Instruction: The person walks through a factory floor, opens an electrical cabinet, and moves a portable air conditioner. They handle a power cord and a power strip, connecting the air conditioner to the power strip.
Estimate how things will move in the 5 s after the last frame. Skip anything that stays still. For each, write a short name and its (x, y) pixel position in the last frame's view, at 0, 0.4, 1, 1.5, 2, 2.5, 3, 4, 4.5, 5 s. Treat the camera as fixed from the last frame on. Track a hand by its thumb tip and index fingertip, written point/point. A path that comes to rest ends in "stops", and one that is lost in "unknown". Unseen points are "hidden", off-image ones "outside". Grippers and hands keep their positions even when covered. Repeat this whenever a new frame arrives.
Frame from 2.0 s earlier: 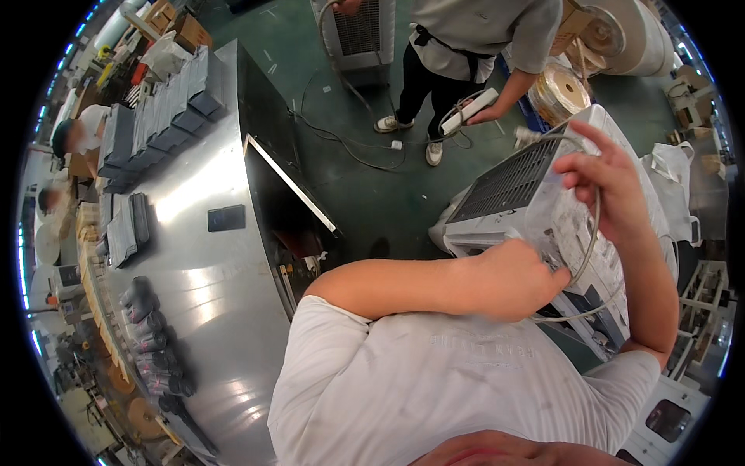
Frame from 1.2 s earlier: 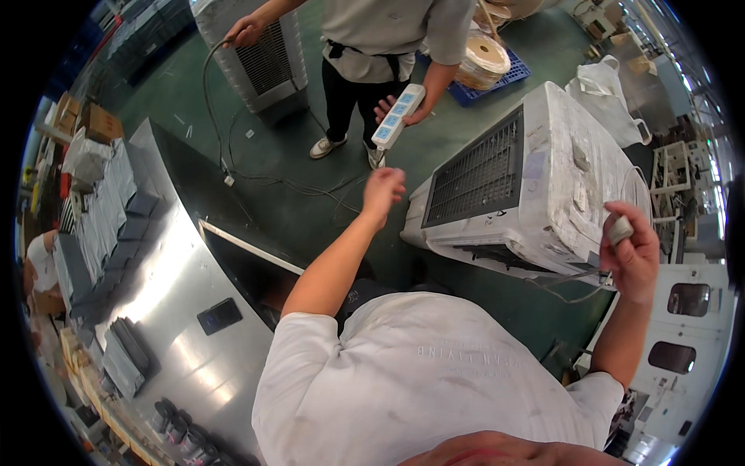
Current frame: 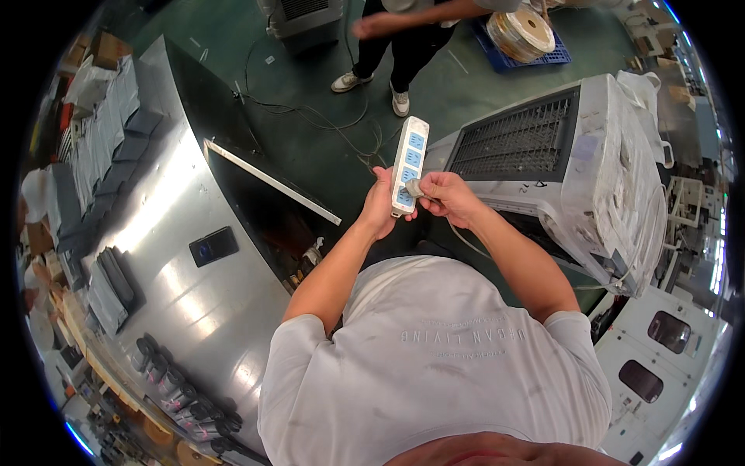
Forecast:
white power strip with blue sockets: (409, 167) (399, 171) (391, 197) (408, 229) (369, 230) (373, 218) (443, 232) (427, 205) (408, 128) hidden
grey-white power cord with plug: (448, 221) (445, 225) (423, 218) (458, 256) (430, 261) (420, 228) (462, 249) (466, 224) (478, 209) (461, 123)
left hand: (376, 164)/(415, 175) (377, 169)/(401, 181) (404, 203)/(402, 205) (413, 231)/(409, 231) (384, 244)/(379, 241) (384, 218)/(389, 226) (449, 232)/(450, 244) (426, 206)/(423, 204) (398, 143)/(395, 138) (423, 201)/(424, 202)
right hand: (421, 182)/(423, 191) (409, 196)/(418, 203) (431, 213)/(431, 214) (380, 115)/(387, 67) outside (385, 201)/(390, 191) (451, 252)/(451, 240) (473, 250)/(471, 234) (492, 237)/(494, 223) (519, 292)/(519, 290)

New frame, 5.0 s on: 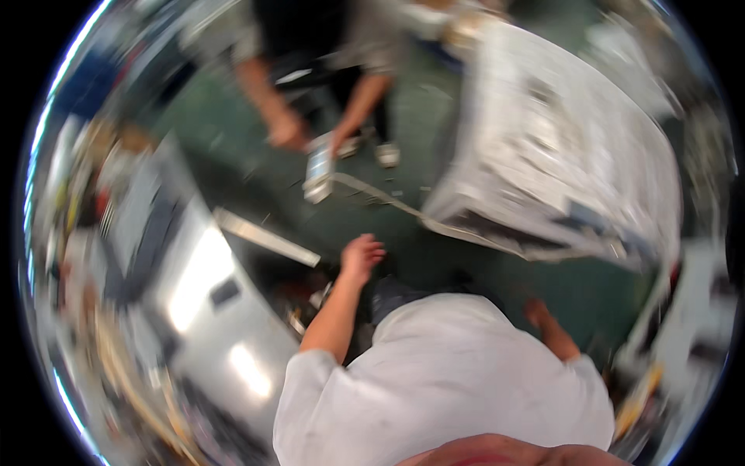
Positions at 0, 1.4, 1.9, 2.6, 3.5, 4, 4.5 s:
left hand: (367, 232)/(373, 234) (503, 400)/(502, 399) (572, 386)/(575, 383) (562, 429)/(563, 426) outside outside outside
right hand: (522, 306)/(524, 303) (531, 304)/(526, 298) (534, 343)/(529, 337) (527, 456)/(530, 455) outside outside outside

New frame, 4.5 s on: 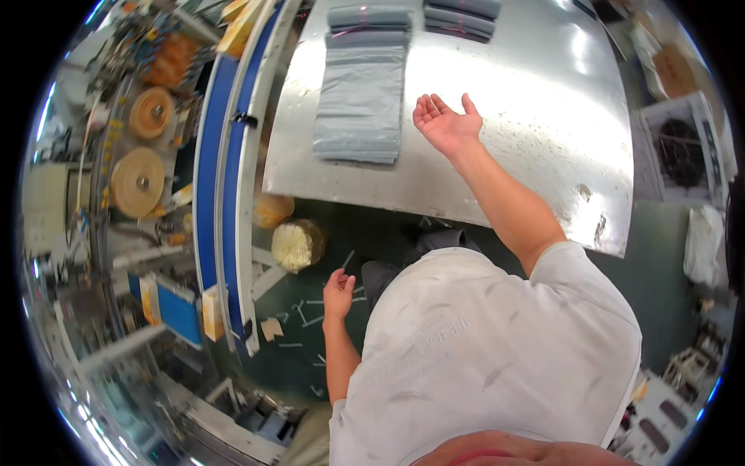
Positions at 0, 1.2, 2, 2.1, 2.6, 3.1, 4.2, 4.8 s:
large white portable air cooler: (678, 151) (678, 151) (678, 151) (678, 151) (678, 151) (678, 151) (688, 140) (690, 144)
left hand: (352, 277)/(343, 269) (493, 229)/(501, 209) (632, 294)/(636, 291) (640, 302)/(643, 300) (654, 293)/(656, 287) (670, 231)/(669, 222) (706, 108)/(699, 99) (706, 106)/(698, 92)
right hand: (463, 98)/(435, 99) (572, 274)/(563, 277) (614, 350)/(612, 350) (616, 357)/(614, 357) (641, 332)/(640, 333) (672, 271)/(671, 271) (712, 203)/(706, 198) (710, 203)/(706, 198)

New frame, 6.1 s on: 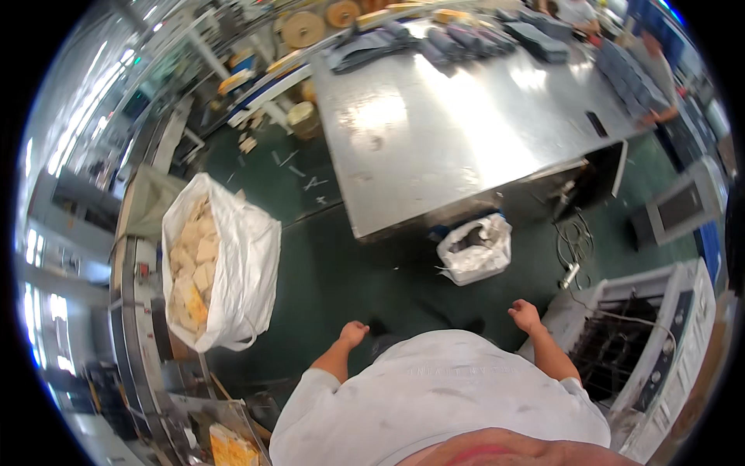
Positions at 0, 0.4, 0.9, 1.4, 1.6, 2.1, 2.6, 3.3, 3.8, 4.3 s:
left hand: (367, 327)/(362, 328) (301, 353)/(302, 358) (299, 321)/(300, 322) (347, 293)/(344, 292) (380, 299)/(379, 295) (298, 297)/(298, 301) (257, 242)/(258, 246) (256, 131)/(256, 133) (276, 85)/(277, 87) (307, 65)/(311, 65)
right hand: (508, 312)/(513, 305) (351, 260)/(351, 250) (396, 233)/(398, 224) (554, 389)/(556, 394) (512, 343)/(517, 342) (348, 205)/(348, 198) (291, 136)/(291, 131) (320, 42)/(311, 42) (328, 29)/(324, 27) (340, 44)/(340, 41)

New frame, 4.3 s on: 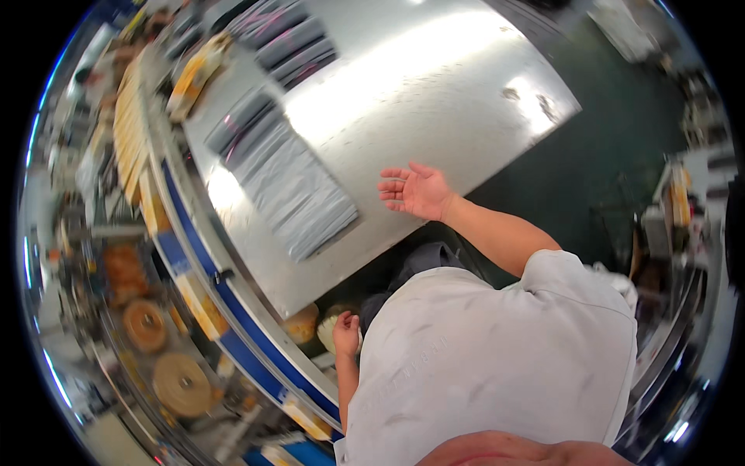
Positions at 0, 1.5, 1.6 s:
left hand: (357, 318)/(351, 313) (561, 129)/(557, 126) (565, 127)/(562, 124)
right hand: (413, 162)/(388, 176) (562, 138)/(563, 141) (565, 136)/(566, 139)

